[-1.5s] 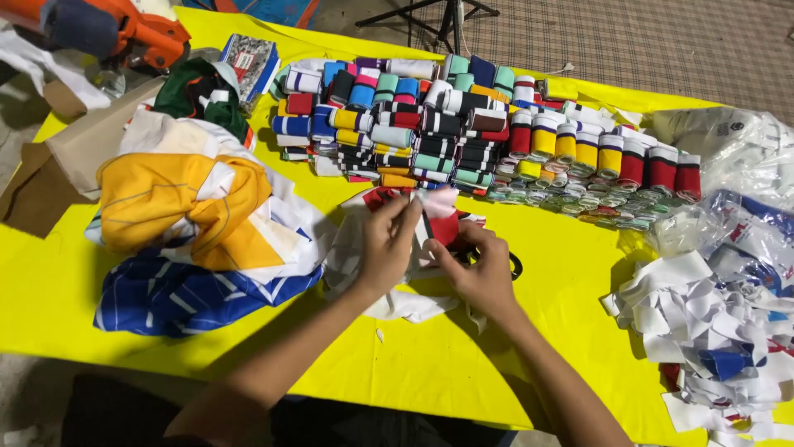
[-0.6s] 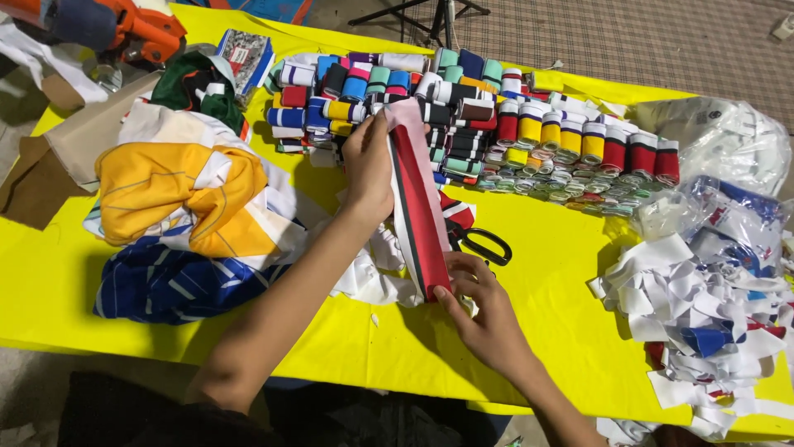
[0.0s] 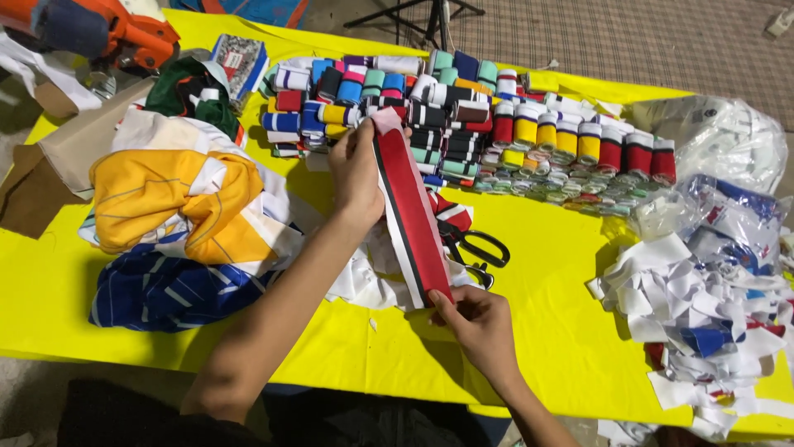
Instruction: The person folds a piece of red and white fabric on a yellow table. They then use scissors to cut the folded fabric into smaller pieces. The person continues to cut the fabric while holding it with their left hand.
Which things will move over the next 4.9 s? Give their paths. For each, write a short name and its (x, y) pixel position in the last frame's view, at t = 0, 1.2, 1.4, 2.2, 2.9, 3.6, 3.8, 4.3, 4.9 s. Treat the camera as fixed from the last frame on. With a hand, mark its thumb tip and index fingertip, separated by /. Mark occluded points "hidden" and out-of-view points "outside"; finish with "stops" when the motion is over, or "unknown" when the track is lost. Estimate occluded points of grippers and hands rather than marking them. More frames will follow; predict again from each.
red strip with black and white edge: (409, 209) (423, 232) (419, 233) (423, 238) (416, 238) (418, 235) (420, 229) (421, 227) (424, 235)
left hand: (366, 119)/(378, 128) (423, 187)/(440, 194) (419, 187)/(432, 203) (428, 220)/(429, 196) (412, 205)/(417, 192) (406, 204)/(415, 188) (408, 198)/(414, 187) (422, 211)/(414, 184) (421, 215)/(425, 199)
right hand: (434, 295)/(431, 307) (446, 234)/(455, 217) (437, 205)/(437, 191) (443, 212)/(445, 202) (424, 229)/(422, 215) (431, 221)/(422, 210) (440, 216)/(435, 204) (439, 213)/(441, 197) (431, 227)/(435, 211)

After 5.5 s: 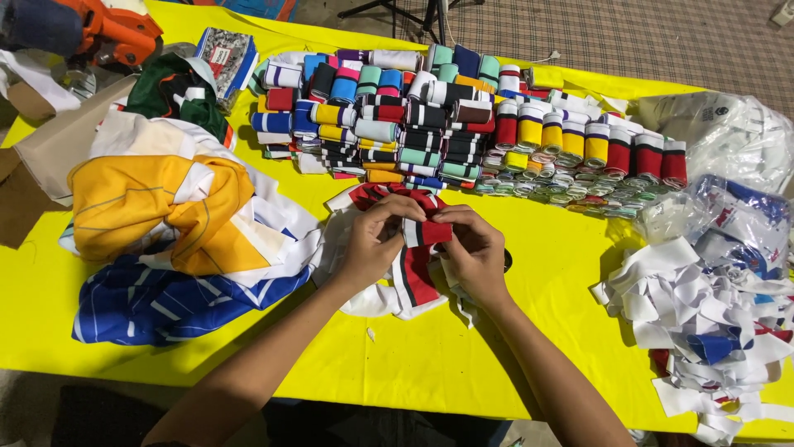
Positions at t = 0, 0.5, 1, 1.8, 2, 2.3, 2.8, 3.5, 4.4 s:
left hand: (410, 225)/(422, 222) (408, 224)/(426, 228) (420, 222)/(418, 205) (417, 220)/(426, 203) (415, 217)/(419, 203) (417, 220)/(423, 204) (418, 226)/(429, 207) stops
right hand: (438, 232)/(437, 217) (440, 232)/(432, 222) (438, 223)/(440, 201) (436, 222)/(422, 212) (443, 220)/(429, 212) (433, 223)/(420, 208) (441, 222)/(440, 186) (431, 227)/(430, 217) (441, 221)/(435, 210)

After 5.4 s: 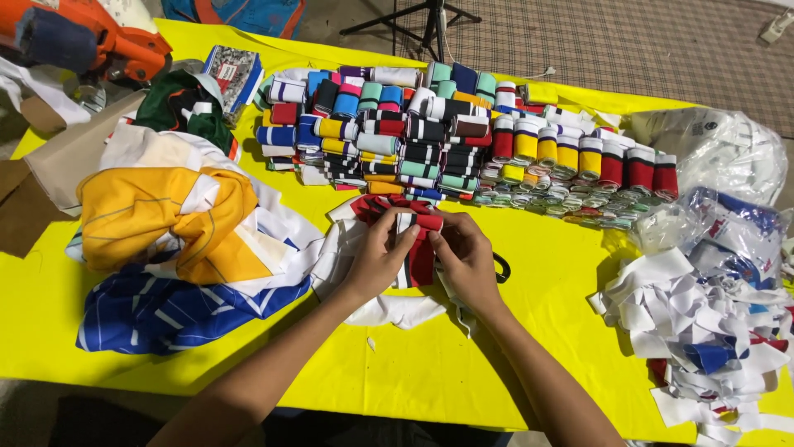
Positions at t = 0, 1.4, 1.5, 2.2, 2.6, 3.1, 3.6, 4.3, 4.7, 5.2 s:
red strip with black and white edge: (418, 238) (428, 236) (430, 236) (428, 231) (428, 227) (428, 229) (423, 243) (424, 226) stops
left hand: (417, 231)/(417, 217) (411, 225)/(423, 220) (414, 227)/(424, 219) (421, 243)/(422, 213) (424, 237)/(420, 210) (426, 237)/(425, 215) (398, 228)/(429, 231) (416, 230)/(422, 218) (409, 230)/(419, 222) (418, 236)/(422, 221)
right hand: (432, 233)/(430, 215) (448, 227)/(438, 218) (440, 231)/(434, 218) (436, 246)/(440, 213) (431, 242)/(443, 205) (437, 234)/(433, 220) (456, 234)/(436, 227) (434, 232)/(422, 219) (432, 239)/(424, 221) (436, 235)/(429, 222)

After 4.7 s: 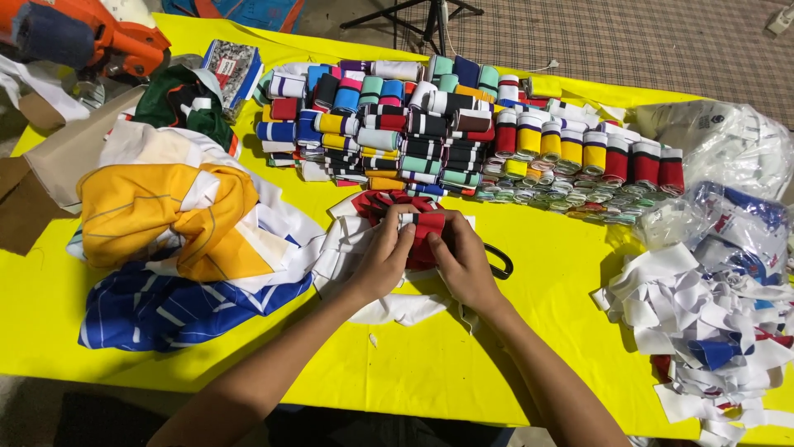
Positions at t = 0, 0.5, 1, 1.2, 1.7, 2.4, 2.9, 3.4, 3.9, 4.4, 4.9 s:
red strip with black and white edge: (424, 225) (427, 221) (422, 236) (420, 224) (428, 221) (433, 224) (474, 181) (577, 159) (626, 149) stops
left hand: (411, 227)/(421, 220) (420, 234)/(424, 218) (403, 226)/(422, 223) (421, 231)/(419, 204) (423, 229)/(418, 213) (419, 226)/(420, 211) (467, 171)/(468, 149) (571, 154)/(559, 136) (632, 156)/(641, 141) (626, 153)/(630, 141) (623, 156)/(624, 151)
right hand: (434, 236)/(426, 218) (438, 232)/(431, 219) (446, 234)/(430, 224) (437, 230)/(429, 219) (433, 232)/(434, 212) (443, 233)/(445, 215) (475, 197)/(482, 190) (590, 174)/(609, 173) (634, 187)/(655, 165) (627, 182)/(642, 167) (621, 184)/(632, 163)

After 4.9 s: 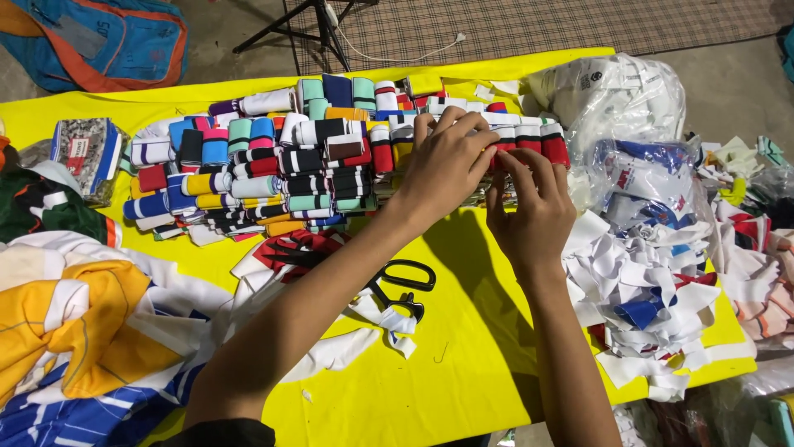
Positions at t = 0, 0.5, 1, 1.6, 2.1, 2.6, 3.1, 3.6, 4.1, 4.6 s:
black scissors: (370, 274) (370, 274) (370, 274) (352, 266) (353, 266) (354, 266) (357, 269) (354, 277) (359, 269) (356, 251)
crumpled red and white fabric: (285, 267) (285, 267) (285, 267) (285, 267) (285, 267) (285, 267) (307, 301) (313, 297) (304, 293) (317, 289)
left hand: (494, 149)/(497, 142) (488, 151)/(493, 144) (454, 186)/(466, 153) (305, 271)/(298, 253) (306, 284)/(307, 253) (300, 267)/(298, 265) (300, 265)/(297, 265) (301, 262)/(298, 261) (263, 249)/(267, 255) (291, 291)/(298, 270)
right hand: (499, 177)/(501, 156) (491, 181)/(499, 156) (474, 199)/(478, 183) (362, 295)/(373, 271) (381, 316)/(382, 277) (389, 318)/(387, 279) (394, 323)/(395, 292) (382, 336)/(393, 316) (390, 339)/(394, 325) (373, 320)/(381, 306)

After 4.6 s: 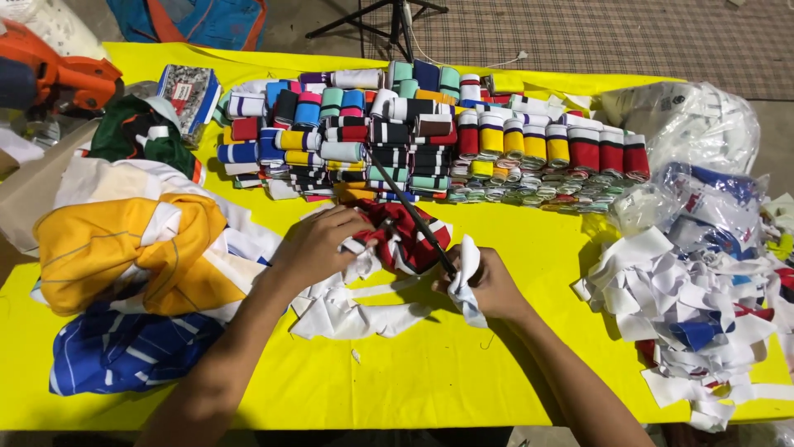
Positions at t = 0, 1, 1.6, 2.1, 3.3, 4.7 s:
black scissors: (422, 227) (411, 231) (420, 220) (431, 213) (424, 218) (431, 220)
crumpled red and white fabric: (385, 255) (399, 262) (403, 261) (407, 260) (393, 267) (396, 255)
left hand: (357, 253)/(368, 234) (408, 294)/(412, 275) (397, 271)/(405, 259) (392, 274)/(404, 260) (404, 263)/(373, 283) (390, 263)/(381, 223)
right hand: (437, 290)/(443, 280) (416, 295)/(425, 275) (422, 284)/(435, 265) (429, 275)/(438, 260) (421, 282)/(429, 263) (423, 282)/(432, 265)

